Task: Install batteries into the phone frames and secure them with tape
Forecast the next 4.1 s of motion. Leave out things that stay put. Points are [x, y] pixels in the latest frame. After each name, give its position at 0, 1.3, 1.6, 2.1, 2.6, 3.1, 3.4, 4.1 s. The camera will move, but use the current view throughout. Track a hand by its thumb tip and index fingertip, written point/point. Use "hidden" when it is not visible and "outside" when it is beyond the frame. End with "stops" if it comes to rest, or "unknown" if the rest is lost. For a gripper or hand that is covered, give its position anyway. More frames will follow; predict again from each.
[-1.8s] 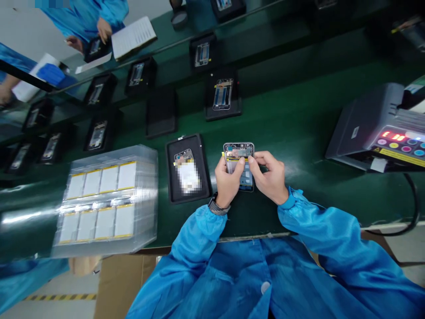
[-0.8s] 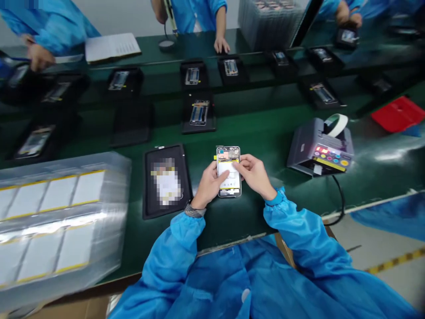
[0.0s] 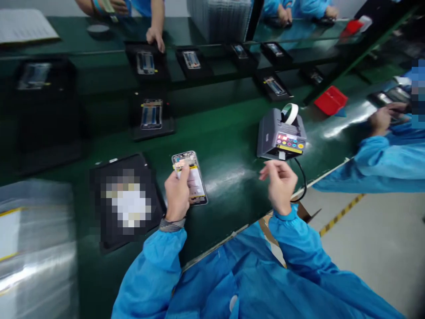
phone frame: [189, 178] [196, 172] [195, 171] [196, 171] [196, 171] [193, 170] [180, 167] outside
small piece of white tape: [282, 156] [224, 181] [206, 185] [207, 184] [208, 184] hidden hidden hidden
left hand: [189, 163]/[191, 169] [202, 173]/[194, 166] [202, 172]/[193, 166] [201, 172]/[193, 165] [201, 171]/[193, 165] [197, 172]/[190, 163] [185, 169]/[177, 160] [29, 149]/[32, 132]
right hand: [267, 162]/[265, 165] [230, 181]/[232, 183] [206, 183]/[213, 186] [206, 184]/[213, 186] [206, 185]/[214, 177] [199, 179]/[205, 177] [186, 189]/[196, 174] [22, 167]/[77, 159]

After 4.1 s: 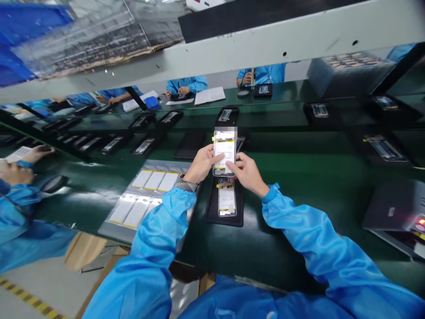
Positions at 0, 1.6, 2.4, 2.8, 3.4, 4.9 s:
phone frame: [225, 152] [180, 149] stops
phone frame: hidden [237, 143] [281, 148] [278, 146] [261, 184] [273, 203]
white battery with yellow edges: hidden hidden hidden hidden [259, 184] [274, 206]
left hand: [229, 157]/[224, 148] [142, 214]/[137, 215] unknown
right hand: [224, 163]/[231, 164] [239, 143]/[241, 145] [292, 156]/[293, 152] [291, 154]/[290, 149] [272, 194]/[270, 189] [280, 197]/[281, 204]

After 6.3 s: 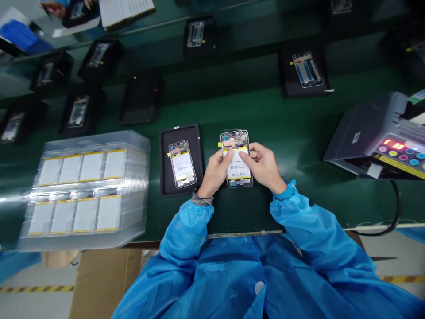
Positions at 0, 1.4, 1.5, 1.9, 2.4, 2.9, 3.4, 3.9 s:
phone frame: [237, 159] [233, 150] [231, 150] [236, 151] [237, 151] [237, 149] [231, 147] [192, 141]
white battery with yellow edges: [237, 163] [235, 152] [232, 152] [237, 152] [235, 153] [236, 153] [231, 151] [191, 146]
small piece of white tape: [374, 170] [374, 172] [372, 172] [270, 173] [244, 165] [245, 168] hidden hidden
left hand: [237, 152]/[239, 152] [237, 156]/[231, 151] [237, 157]/[230, 151] [242, 158]/[234, 151] [241, 158]/[234, 151] [241, 158]/[234, 151] [234, 157]/[229, 148] [193, 155]/[190, 144]
right hand: [239, 154]/[242, 155] [375, 169]/[375, 178] [375, 172]/[378, 178] [275, 174]/[276, 177] [244, 166]/[249, 170] [242, 168]/[254, 161] [231, 161]/[238, 164] [190, 160]/[199, 156]

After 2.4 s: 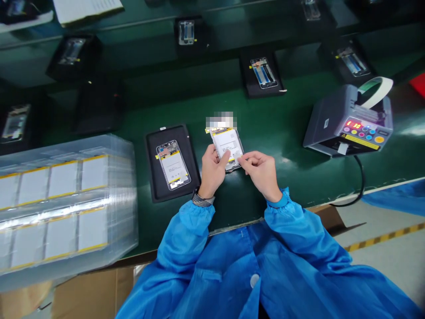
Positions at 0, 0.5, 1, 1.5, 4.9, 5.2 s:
phone frame: [227, 146] [227, 145] [222, 142] [185, 135] [314, 136] [314, 136]
phone frame: [264, 74] [264, 74] [264, 74] [264, 74] [258, 129] [242, 133]
white battery with yellow edges: [227, 147] [228, 147] [223, 144] [185, 139] hidden hidden
left hand: [233, 150]/[225, 145] [234, 150]/[226, 145] [228, 149]/[221, 143] [191, 146]/[184, 139] unknown
right hand: [237, 158]/[242, 162] [235, 161]/[245, 153] [225, 153]/[231, 157] [186, 153]/[193, 151] [248, 143]/[247, 134] [243, 147]/[241, 136]

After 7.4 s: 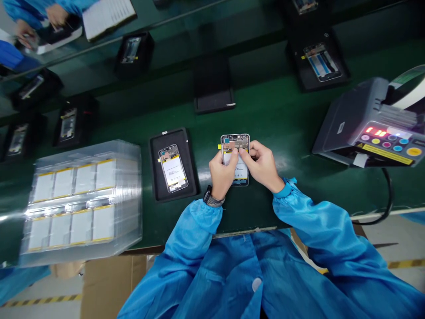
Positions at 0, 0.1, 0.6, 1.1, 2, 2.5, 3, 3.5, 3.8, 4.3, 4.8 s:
phone frame: [236, 159] [235, 160] [238, 160] [239, 158] [235, 155] [238, 154] [238, 154] [239, 155] [238, 154] [238, 155] [228, 151]
white battery with yellow edges: [236, 165] [236, 165] [238, 165] [240, 163] [237, 157] [239, 155] [239, 157] [239, 158] [239, 157] [239, 158] [229, 154]
small piece of white tape: [361, 160] [361, 160] [361, 160] [361, 160] [357, 160] [303, 171] [250, 168] [250, 169] [250, 169] hidden hidden
left hand: [237, 150]/[236, 156] [237, 150]/[236, 157] [240, 150]/[239, 156] [240, 151]/[237, 149] [238, 153]/[233, 146] [241, 155]/[237, 146] [242, 155]/[239, 147] [243, 154]/[239, 147] [243, 155]/[239, 147] [242, 157]/[239, 147] [231, 151]/[228, 143]
right hand: [239, 150]/[248, 157] [239, 150]/[248, 158] [240, 149]/[250, 157] [259, 145]/[263, 149] [359, 158]/[360, 166] [307, 173]/[308, 175] [250, 170]/[253, 172] [248, 170]/[253, 173] [248, 170]/[253, 173] [243, 172]/[246, 168] [229, 158]/[236, 162]

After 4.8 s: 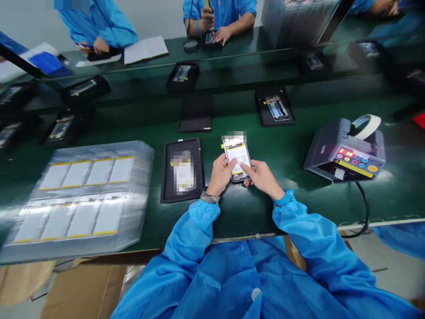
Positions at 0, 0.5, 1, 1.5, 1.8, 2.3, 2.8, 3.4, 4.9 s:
phone frame: [238, 158] [215, 146] [195, 102] [181, 107] [175, 109] stops
phone frame: [278, 108] [278, 108] [278, 108] [278, 108] [278, 108] [262, 108] [232, 107] [236, 158] [231, 161]
white battery with yellow edges: [238, 159] [216, 148] [196, 104] [182, 109] [175, 111] stops
white battery with yellow edges: hidden hidden hidden hidden hidden hidden hidden [229, 160] [232, 170]
left hand: [240, 158]/[236, 153] [219, 145]/[214, 141] [197, 107]/[191, 108] unknown
right hand: [237, 164]/[241, 170] [217, 155]/[222, 158] [258, 110]/[259, 111] [260, 114]/[273, 114] [260, 117]/[279, 109] unknown

